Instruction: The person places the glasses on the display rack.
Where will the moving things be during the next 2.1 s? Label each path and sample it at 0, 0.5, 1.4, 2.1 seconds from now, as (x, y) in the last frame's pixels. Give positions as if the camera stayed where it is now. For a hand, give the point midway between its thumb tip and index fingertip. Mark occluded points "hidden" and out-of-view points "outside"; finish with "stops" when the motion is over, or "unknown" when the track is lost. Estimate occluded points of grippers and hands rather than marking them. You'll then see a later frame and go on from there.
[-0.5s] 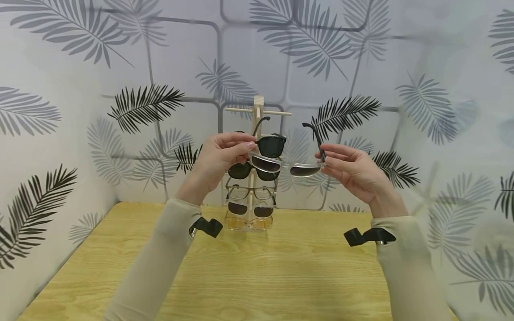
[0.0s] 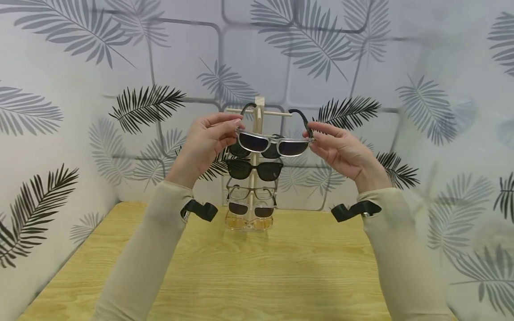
silver-framed sunglasses with dark blue lenses: (273, 144) (262, 128) (259, 117) (258, 118)
left hand: (243, 122) (233, 112) (235, 106) (236, 109)
right hand: (308, 132) (293, 114) (290, 112) (289, 115)

